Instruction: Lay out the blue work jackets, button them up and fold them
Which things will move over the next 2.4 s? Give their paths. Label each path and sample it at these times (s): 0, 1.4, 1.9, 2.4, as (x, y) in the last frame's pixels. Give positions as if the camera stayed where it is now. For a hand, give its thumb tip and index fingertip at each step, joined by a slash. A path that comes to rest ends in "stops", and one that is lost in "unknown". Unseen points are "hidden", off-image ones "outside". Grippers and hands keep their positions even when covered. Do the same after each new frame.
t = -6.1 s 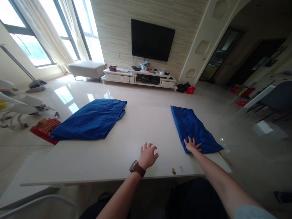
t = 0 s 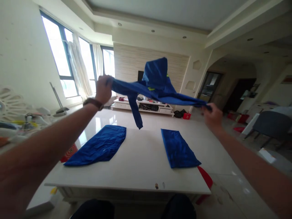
blue work jacket with yellow stripes: (156, 88) (146, 159) stops
left hand: (110, 80)/(113, 85) (138, 163)/(139, 163) (139, 165)/(140, 165) (139, 165)/(140, 165)
right hand: (202, 108)/(203, 108) outside unknown

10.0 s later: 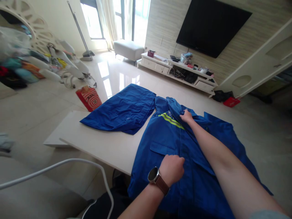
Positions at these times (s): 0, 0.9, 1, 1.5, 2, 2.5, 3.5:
blue work jacket with yellow stripes: (180, 146) (179, 153) (179, 151) (185, 155) (188, 157) (184, 152) (187, 156)
left hand: (181, 165)/(182, 167) (171, 157)/(161, 144) (170, 154)/(159, 143) (197, 155)/(198, 153) (189, 169)/(188, 168) (181, 165)/(181, 164) (171, 146)/(168, 140)
right hand: (179, 111)/(181, 110) (186, 166)/(183, 156) (183, 170)/(181, 157) (289, 170)/(280, 162) outside (171, 124)/(171, 125) (197, 140)/(194, 139)

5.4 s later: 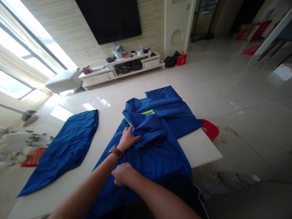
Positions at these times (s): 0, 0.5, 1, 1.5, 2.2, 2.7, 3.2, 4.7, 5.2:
blue work jacket with yellow stripes: (144, 146) (138, 147) (133, 146) (132, 145) stops
left hand: (142, 138)/(138, 131) (84, 119)/(83, 119) (79, 146)/(74, 142) (104, 147)/(104, 143) (106, 126)/(106, 122) (102, 124)/(105, 120) (109, 132)/(111, 126) (107, 123)/(105, 121) (113, 154)/(114, 144)
right hand: (114, 182)/(114, 176) (119, 179)/(119, 176) (118, 177)/(118, 175) (121, 174)/(118, 167) (117, 175)/(117, 165) (119, 177)/(119, 166) (119, 177)/(118, 165) (119, 177)/(118, 165) (129, 172)/(127, 153)

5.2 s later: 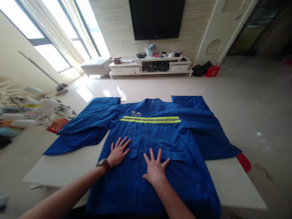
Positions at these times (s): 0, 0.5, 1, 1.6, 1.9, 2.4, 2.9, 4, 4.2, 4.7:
blue work jacket with yellow stripes: (148, 146) (148, 145) (144, 141) (139, 141) (141, 142) (140, 144) (140, 141) (141, 145) stops
left hand: (128, 149)/(130, 140) (96, 149)/(95, 141) (94, 152)/(95, 143) (93, 152)/(95, 144) (91, 153)/(93, 147) (130, 152)/(131, 158) (146, 159)/(148, 167) (146, 169)/(144, 180) (142, 163)/(140, 174) (140, 159)/(139, 172)
right hand: (142, 177)/(143, 153) (134, 177)/(137, 154) (133, 163)/(137, 144) (135, 170)/(133, 160) (136, 185)/(136, 181) (145, 168)/(142, 165) (145, 155)/(145, 153) (141, 157)/(143, 162) (139, 155)/(141, 159) (141, 157)/(146, 165)

